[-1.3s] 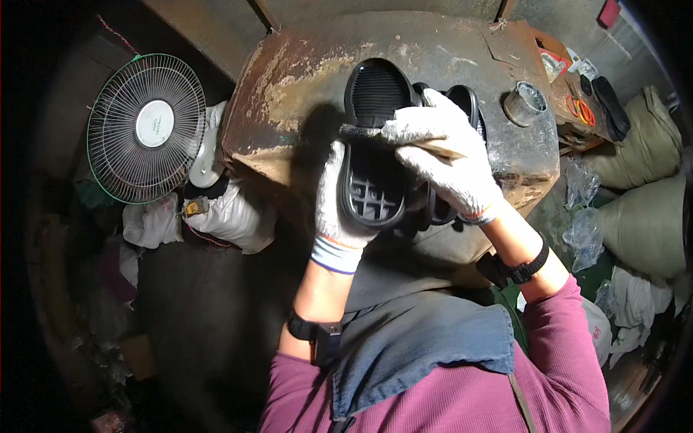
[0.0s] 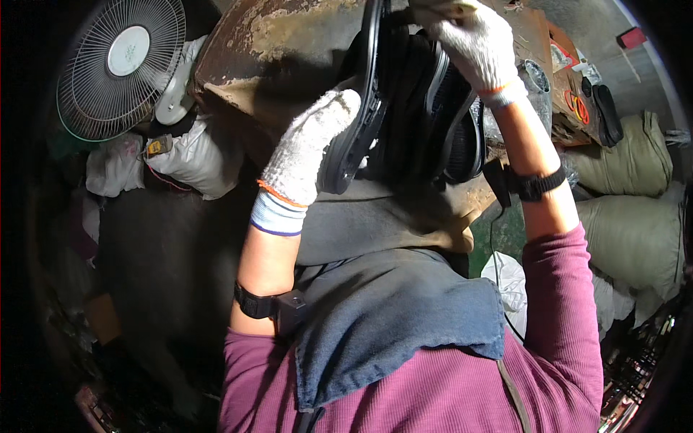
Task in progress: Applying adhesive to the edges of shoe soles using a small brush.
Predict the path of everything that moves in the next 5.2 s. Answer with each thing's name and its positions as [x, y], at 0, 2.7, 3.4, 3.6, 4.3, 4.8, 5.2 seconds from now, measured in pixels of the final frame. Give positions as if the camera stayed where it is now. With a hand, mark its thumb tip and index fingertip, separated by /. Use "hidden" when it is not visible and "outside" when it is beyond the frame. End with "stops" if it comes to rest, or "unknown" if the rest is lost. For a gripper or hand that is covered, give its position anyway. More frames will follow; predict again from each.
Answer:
small glue brush: [422, 13] [457, 33] [552, 75] [534, 79] [493, 9] [429, 54] [433, 127]
black shoe sole: hidden [356, 103] [331, 99] [295, 81] [420, 58] [410, 82] [395, 53]
left hand: [339, 104]/[360, 96] [228, 175]/[232, 176] [307, 125]/[297, 116] [275, 108]/[278, 92] [352, 55]/[425, 64] [353, 71]/[414, 70] [325, 42]/[385, 43]
right hand: [421, 17]/[418, 4] [499, 48]/[489, 28] [554, 74]/[554, 70] [534, 82]/[536, 84] [507, 30]/[508, 14] [451, 55]/[442, 42] [439, 125]/[436, 109]

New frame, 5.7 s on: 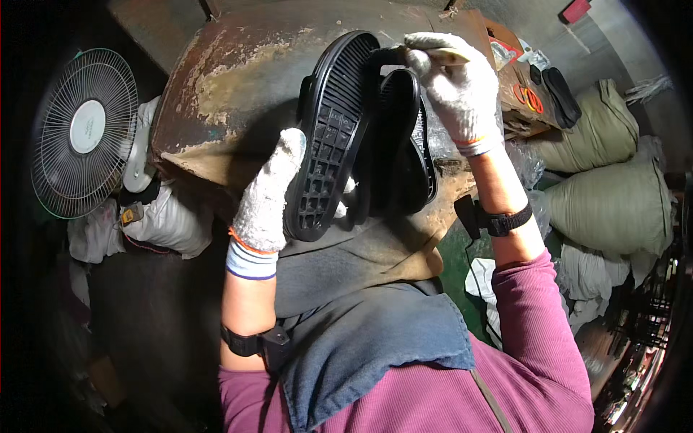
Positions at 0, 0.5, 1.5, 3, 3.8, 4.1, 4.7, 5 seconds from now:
small glue brush: [409, 54] [361, 52] [289, 161] [329, 106] [473, 51] [487, 63] [481, 82] [478, 81]
black shoe sole: [332, 135] [318, 150] [282, 144] [279, 163] hidden hidden hidden hidden
black shoe sole: [308, 152] [308, 152] [308, 152] [308, 152] [308, 152] [308, 152] [304, 163] [271, 142]
left hand: [274, 139]/[334, 150] [261, 144]/[336, 142] [248, 156]/[291, 126] [243, 190]/[282, 175] [157, 347]/[140, 332] [284, 158]/[278, 139] [295, 161]/[293, 140] [248, 151]/[250, 131]
right hand: [410, 65]/[409, 57] [355, 57]/[354, 43] [309, 176]/[293, 164] [332, 104]/[329, 95] [489, 58]/[481, 44] [509, 69]/[503, 56] [488, 77]/[488, 77] [480, 82]/[482, 82]

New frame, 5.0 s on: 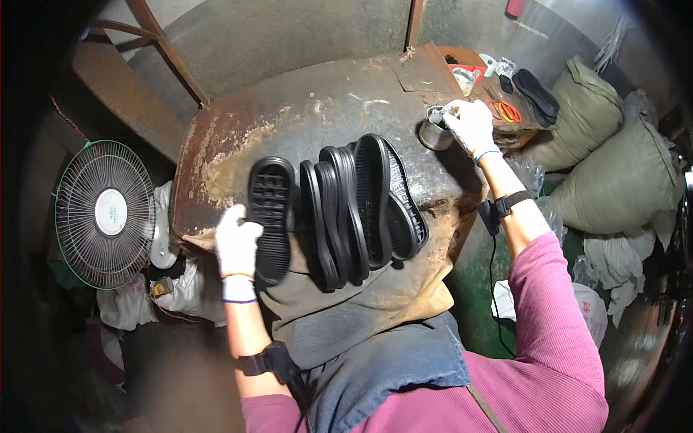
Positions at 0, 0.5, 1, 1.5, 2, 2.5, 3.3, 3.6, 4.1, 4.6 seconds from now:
small glue brush: [446, 114] [453, 113] [475, 94] [360, 98] [331, 184] [346, 256] [333, 135] [301, 152] [304, 199] [283, 241]
black shoe sole: [271, 220] [264, 228] [242, 217] [323, 203] [320, 219] [298, 196] [313, 235] [303, 240] [287, 240] [279, 227]
left hand: [255, 228]/[254, 211] [255, 251]/[243, 244] [230, 233]/[249, 211] [283, 204]/[345, 194] [284, 219]/[345, 209] [304, 219]/[303, 196] [263, 234]/[324, 229] [261, 228]/[322, 218] [256, 238]/[311, 225] [306, 251]/[303, 221]
right hand: [448, 114]/[451, 113] [453, 111]/[448, 107] [485, 96]/[481, 92] [384, 97]/[371, 91] [345, 175]/[334, 166] [353, 256]/[344, 242] [340, 147]/[330, 139] [313, 165]/[300, 158] [311, 210]/[299, 197] [301, 258]/[287, 242]

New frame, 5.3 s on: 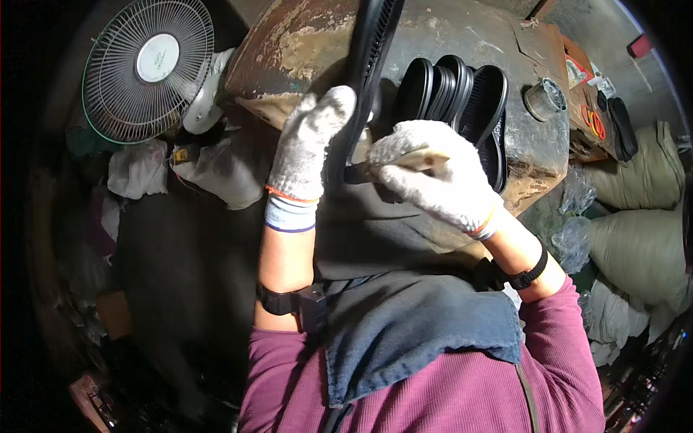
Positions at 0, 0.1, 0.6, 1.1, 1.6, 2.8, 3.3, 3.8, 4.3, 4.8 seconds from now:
small glue brush: [390, 167] [381, 159] [388, 47] [316, 201] [340, 166] [405, 77] [509, 146] [495, 152] [465, 127] [563, 95]
black shoe sole: [365, 81] [358, 87] [346, 131] [285, 126] [304, 105] hidden hidden hidden hidden hidden
black shoe sole: [412, 95] [412, 95] [412, 95] [412, 95] [412, 95] hidden [392, 134] [402, 142] [358, 123] [374, 132]
black shoe sole: hidden hidden hidden hidden hidden hidden [406, 137] [408, 144] [376, 128] [376, 128]
stack of black shoe soles: [468, 114] [468, 114] [468, 114] [468, 114] [468, 114] [468, 114] [458, 135] [462, 137] [439, 117] [456, 79]
left hand: [335, 110]/[347, 100] [343, 123]/[348, 107] [304, 121]/[368, 123] [251, 140]/[306, 106] [266, 136]/[299, 103] [245, 183]/[251, 161] [380, 130]/[394, 129] [393, 132]/[412, 135] [344, 122]/[357, 127] [346, 167]/[324, 140]
right hand: [381, 172]/[379, 152] [379, 172]/[375, 154] [394, 46]/[394, 39] [333, 214]/[318, 200] [346, 175]/[339, 155] [463, 99]/[456, 82] [518, 152]/[519, 141] [489, 148]/[495, 134] [466, 125]/[471, 117] [575, 91]/[572, 89]

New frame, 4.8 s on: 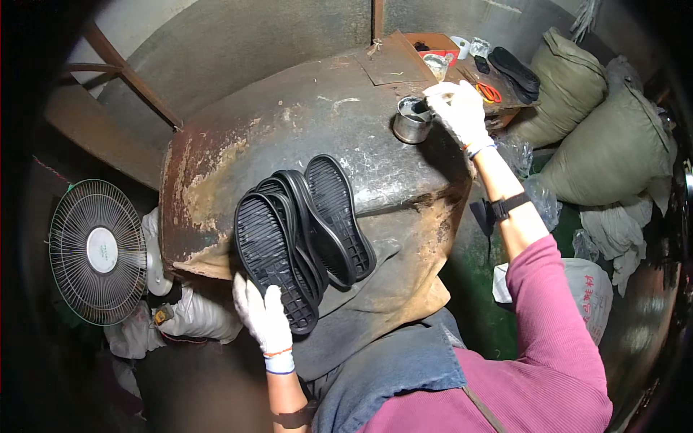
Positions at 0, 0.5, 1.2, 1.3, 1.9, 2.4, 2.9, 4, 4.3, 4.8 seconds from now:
small glue brush: [428, 104] [430, 102] [349, 118] [333, 136] [345, 270] [377, 168] [353, 139] [321, 228] [323, 281] [336, 254]
black shoe sole: [273, 260] [227, 253] [324, 221] [324, 231] [304, 207] [321, 222] [329, 236] [316, 224] [289, 211] [301, 213]
left hand: [275, 289]/[249, 275] [211, 267]/[247, 231] [283, 228]/[336, 211] [279, 233]/[335, 221] [267, 216]/[307, 200] [298, 238]/[328, 227] [285, 236]/[342, 232] [285, 231]/[324, 208] [249, 217]/[301, 190] [301, 237]/[302, 213]
right hand: [435, 92]/[434, 91] [441, 101]/[436, 94] [374, 112]/[364, 104] [353, 130]/[342, 121] [350, 265]/[343, 258] [375, 167]/[371, 158] [352, 146]/[349, 140] [336, 237]/[325, 226] [349, 285]/[330, 279] [328, 265]/[321, 253]

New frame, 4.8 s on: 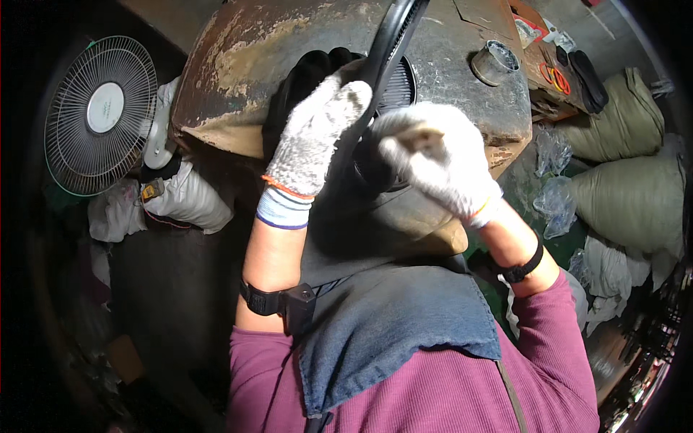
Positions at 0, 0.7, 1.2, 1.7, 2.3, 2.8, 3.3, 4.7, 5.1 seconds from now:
small glue brush: [401, 139] [297, 112] [228, 103] [222, 254] [261, 193] [327, 76] [365, 72] [535, 53] [460, 27]
black shoe sole: [374, 81] [300, 155] [209, 181] [171, 171] [224, 149] [169, 286] hidden hidden hidden
black shoe sole: [284, 114] [284, 114] [284, 114] [284, 114] [284, 114] [284, 114] [284, 114] [355, 46] [416, 93]
left hand: [357, 112]/[368, 85] [263, 166]/[315, 155] [168, 193]/[196, 140] [146, 205]/[172, 153] [201, 166]/[214, 142] [157, 311]/[175, 277] [203, 200]/[201, 181] [313, 45]/[383, 42] [366, 78]/[428, 92]
right hand: [387, 148]/[382, 132] [413, 23]/[396, 15] [255, 99]/[237, 87] [254, 268]/[229, 249] [248, 217]/[252, 200] [333, 66]/[322, 62] [410, 88]/[392, 58] [549, 58]/[543, 51] [482, 38]/[473, 21]

